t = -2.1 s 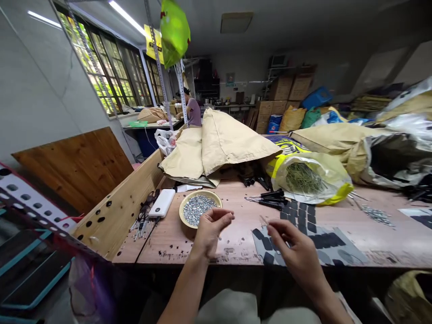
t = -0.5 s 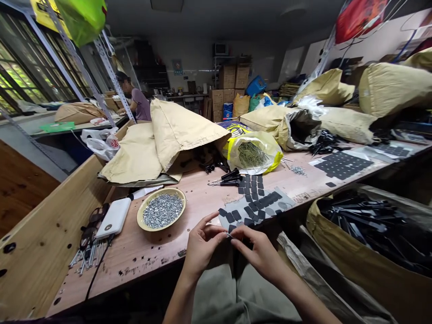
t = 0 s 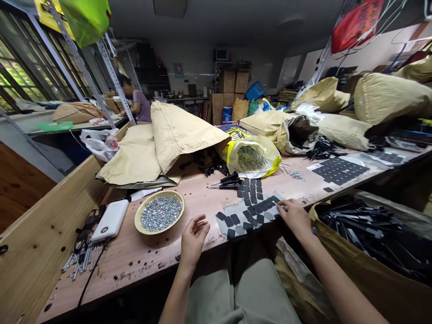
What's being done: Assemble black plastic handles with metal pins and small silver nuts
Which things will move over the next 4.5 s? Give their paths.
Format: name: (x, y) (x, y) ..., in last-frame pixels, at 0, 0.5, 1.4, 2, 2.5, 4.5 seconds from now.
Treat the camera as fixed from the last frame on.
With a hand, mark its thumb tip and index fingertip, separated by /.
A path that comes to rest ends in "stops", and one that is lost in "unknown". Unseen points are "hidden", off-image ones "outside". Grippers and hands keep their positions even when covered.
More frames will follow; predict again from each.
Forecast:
black plastic handle with metal pin: hidden hidden hidden (220, 189) (234, 233) (244, 239)
left hand: (210, 225)/(205, 217) (206, 223)/(203, 219) (163, 217)/(166, 222) (183, 222)/(179, 218) (207, 224)/(208, 221) (228, 232)/(221, 223)
right hand: (274, 207)/(273, 209) (268, 206)/(268, 211) (287, 229)/(285, 228) (216, 190)/(216, 193) (224, 231)/(221, 232) (239, 237)/(234, 236)

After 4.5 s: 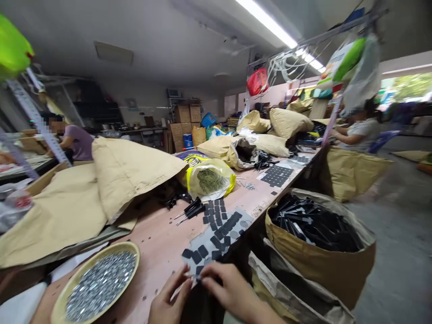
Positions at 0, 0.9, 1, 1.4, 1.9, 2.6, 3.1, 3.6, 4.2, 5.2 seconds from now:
black plastic handle with metal pin: (212, 279) (237, 236) (238, 228) hidden hidden hidden hidden hidden hidden hidden
black plastic handle with metal pin: hidden hidden hidden hidden hidden (194, 263) (198, 280) (193, 284) (238, 242) hidden
left hand: (191, 280)/(187, 269) (165, 282)/(164, 276) (166, 282)/(165, 276) (118, 289)/(119, 281) (104, 288)/(108, 293) (152, 279)/(147, 268) (170, 281)/(160, 260) (170, 282)/(155, 260) (161, 284)/(154, 276) (106, 299)/(110, 294)
right hand: (206, 279)/(202, 280) (232, 231)/(233, 235) (231, 230)/(232, 234) (259, 242)/(258, 243) (202, 231)/(199, 231) (181, 267)/(178, 264) (189, 283)/(181, 283) (185, 288)/(179, 291) (235, 236)/(235, 238) (264, 243)/(266, 243)

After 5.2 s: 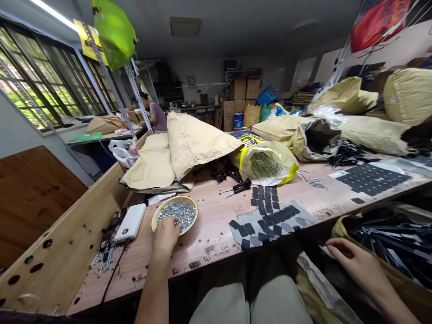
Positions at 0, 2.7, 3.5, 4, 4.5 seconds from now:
black plastic handle with metal pin: hidden (252, 263) (292, 225) (292, 230) hidden
left hand: (178, 224)/(179, 222) (238, 253)/(225, 238) (224, 243)/(220, 238) (213, 231)/(214, 226) (178, 218)/(181, 220)
right hand: (326, 245)/(327, 245) (241, 264)/(237, 262) (287, 218)/(286, 221) (286, 230)/(286, 231) (290, 229)/(289, 226)

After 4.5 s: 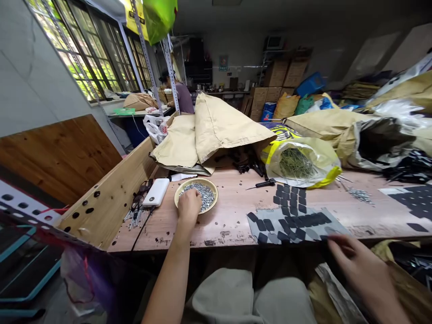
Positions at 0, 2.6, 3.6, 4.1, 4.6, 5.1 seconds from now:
black plastic handle with metal pin: (263, 184) (260, 263) (319, 224) hidden hidden hidden
left hand: (198, 196)/(200, 199) (253, 271)/(241, 242) (235, 245)/(230, 238) (232, 240)/(230, 236) (233, 221)/(237, 220) (232, 220)/(235, 221)

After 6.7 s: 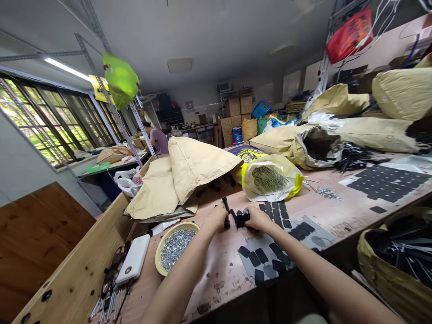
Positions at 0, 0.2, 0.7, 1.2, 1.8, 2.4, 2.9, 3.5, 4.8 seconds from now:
bunch of black plastic handles: (239, 217) (238, 211) (236, 215) (244, 247) (242, 231) (235, 220) stops
left hand: (229, 225)/(228, 221) (232, 225)/(228, 221) (225, 213)/(221, 210) (246, 266)/(239, 233) (250, 254)/(251, 224) (245, 225)/(240, 220) (240, 224)/(235, 218) (243, 227)/(239, 219) (242, 226)/(236, 216)
right hand: (247, 224)/(246, 216) (246, 214)/(246, 214) (238, 226)/(236, 220) (240, 261)/(238, 240) (234, 247)/(233, 234) (261, 190)/(263, 190) (262, 196)/(263, 194) (234, 208)/(238, 208) (263, 190)/(266, 191)

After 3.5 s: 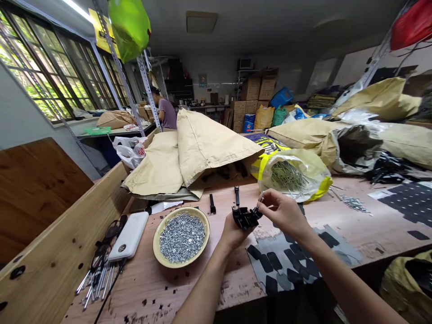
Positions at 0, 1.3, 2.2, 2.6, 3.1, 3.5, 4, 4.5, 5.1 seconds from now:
bunch of black plastic handles: (246, 218) (244, 215) (241, 213) stops
few thin metal pins: hidden (287, 186) (288, 191) (281, 192) (255, 201) (252, 202) (256, 204) (245, 206) (239, 202)
left hand: (257, 225)/(252, 215) (256, 223)/(250, 211) (253, 219)/(247, 209) (254, 220)/(246, 209) (254, 219)/(246, 210) (253, 219)/(247, 211) (254, 219)/(245, 209) (253, 221)/(248, 210) (253, 222)/(248, 213)
right hand: (257, 204)/(260, 204) (282, 186)/(284, 188) (289, 199)/(291, 193) (276, 196)/(279, 194) (249, 205)/(250, 207) (248, 205)/(248, 206) (259, 203)/(257, 198) (245, 209)/(242, 206) (242, 205)/(237, 203)

